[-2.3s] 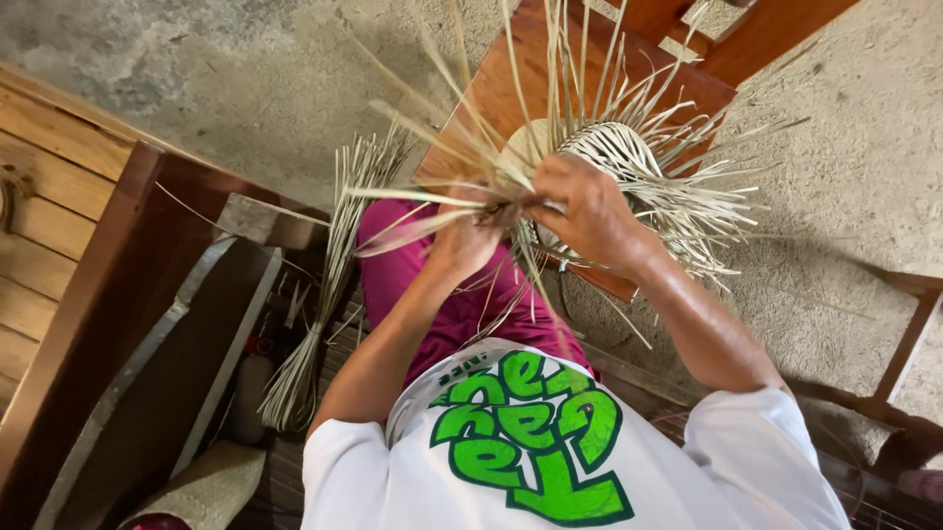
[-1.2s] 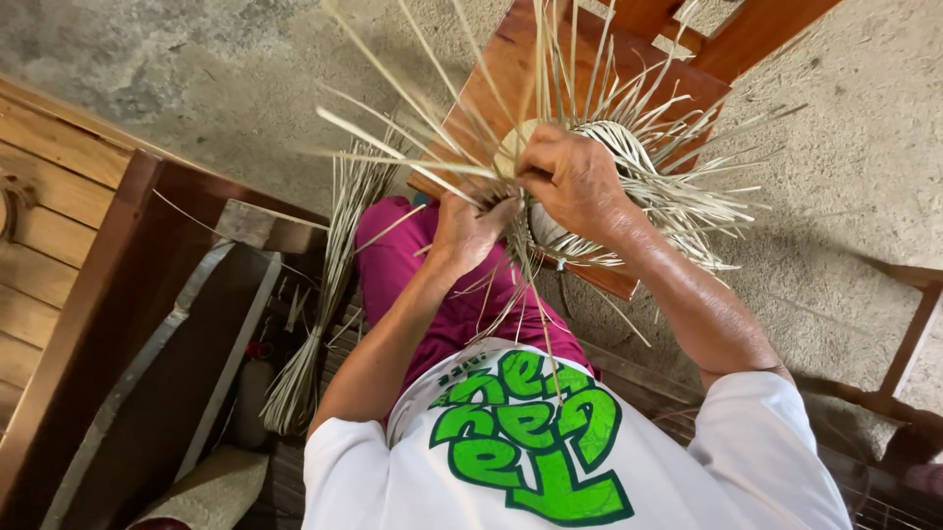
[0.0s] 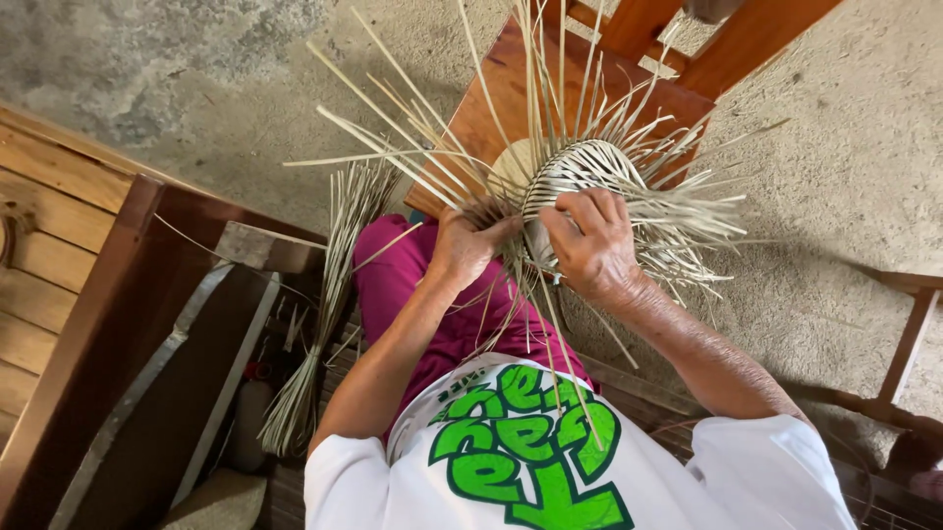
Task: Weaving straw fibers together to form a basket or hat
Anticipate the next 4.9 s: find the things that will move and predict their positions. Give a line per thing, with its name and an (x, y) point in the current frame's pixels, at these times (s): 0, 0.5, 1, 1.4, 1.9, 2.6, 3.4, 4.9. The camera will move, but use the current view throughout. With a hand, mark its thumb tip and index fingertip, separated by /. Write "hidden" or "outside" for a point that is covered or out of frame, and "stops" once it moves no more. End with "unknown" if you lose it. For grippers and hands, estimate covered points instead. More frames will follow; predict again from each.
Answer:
left hand: (524, 224)/(517, 222) (523, 225)/(517, 223) (516, 225)/(509, 220) (519, 218)/(517, 211) (515, 213)/(512, 205) (513, 211)/(504, 222) (492, 241)/(490, 238) (492, 231)/(492, 231)
right hand: (546, 214)/(547, 216) (552, 209)/(548, 206) (555, 191)/(538, 204) (533, 208)/(522, 201) (521, 218)/(516, 211) (484, 274)/(491, 276) (505, 240)/(520, 185) (486, 220)/(506, 219)

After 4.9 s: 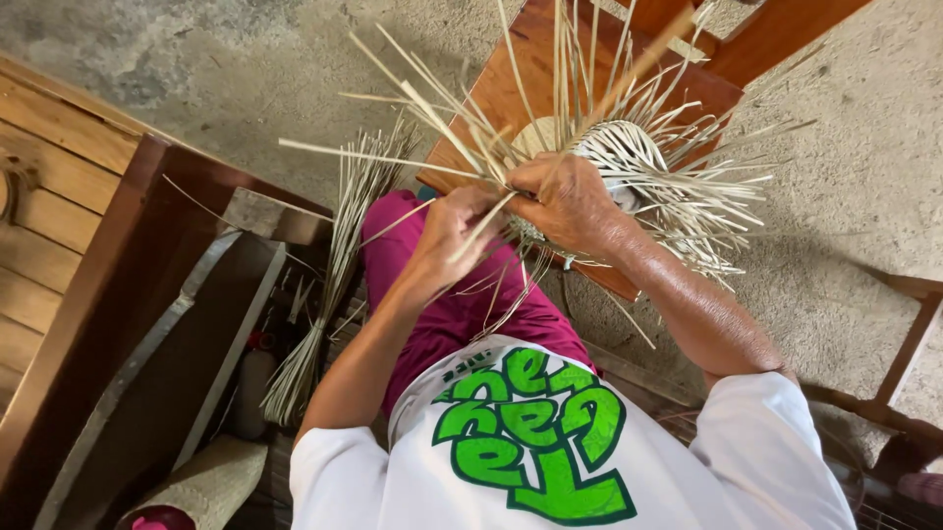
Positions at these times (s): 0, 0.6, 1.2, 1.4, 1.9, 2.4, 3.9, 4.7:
left hand: (509, 213)/(509, 214) (523, 207)/(520, 204) (517, 210)/(508, 213) (516, 202)/(503, 215) (520, 214)/(517, 211) (530, 208)/(521, 219) (527, 203)/(532, 196) (532, 202)/(523, 201)
right hand: (504, 202)/(525, 202) (515, 187)/(523, 196) (511, 183)/(530, 188) (514, 194)/(534, 192) (516, 186)/(535, 183) (533, 192)/(529, 198) (534, 196)/(536, 193) (542, 184)/(547, 182)

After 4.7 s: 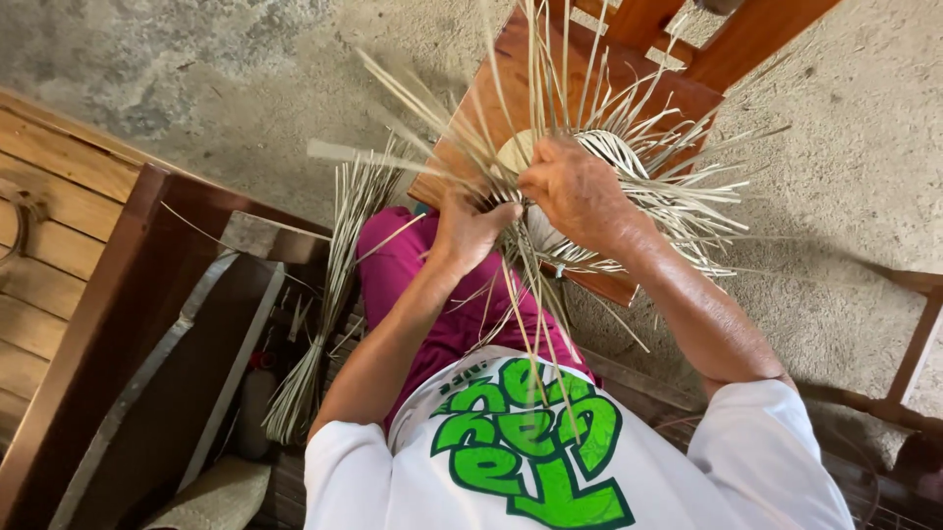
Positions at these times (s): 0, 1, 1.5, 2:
right hand: (528, 193)/(533, 191) (543, 200)/(548, 208) (546, 184)/(548, 190) (528, 227)/(526, 201)

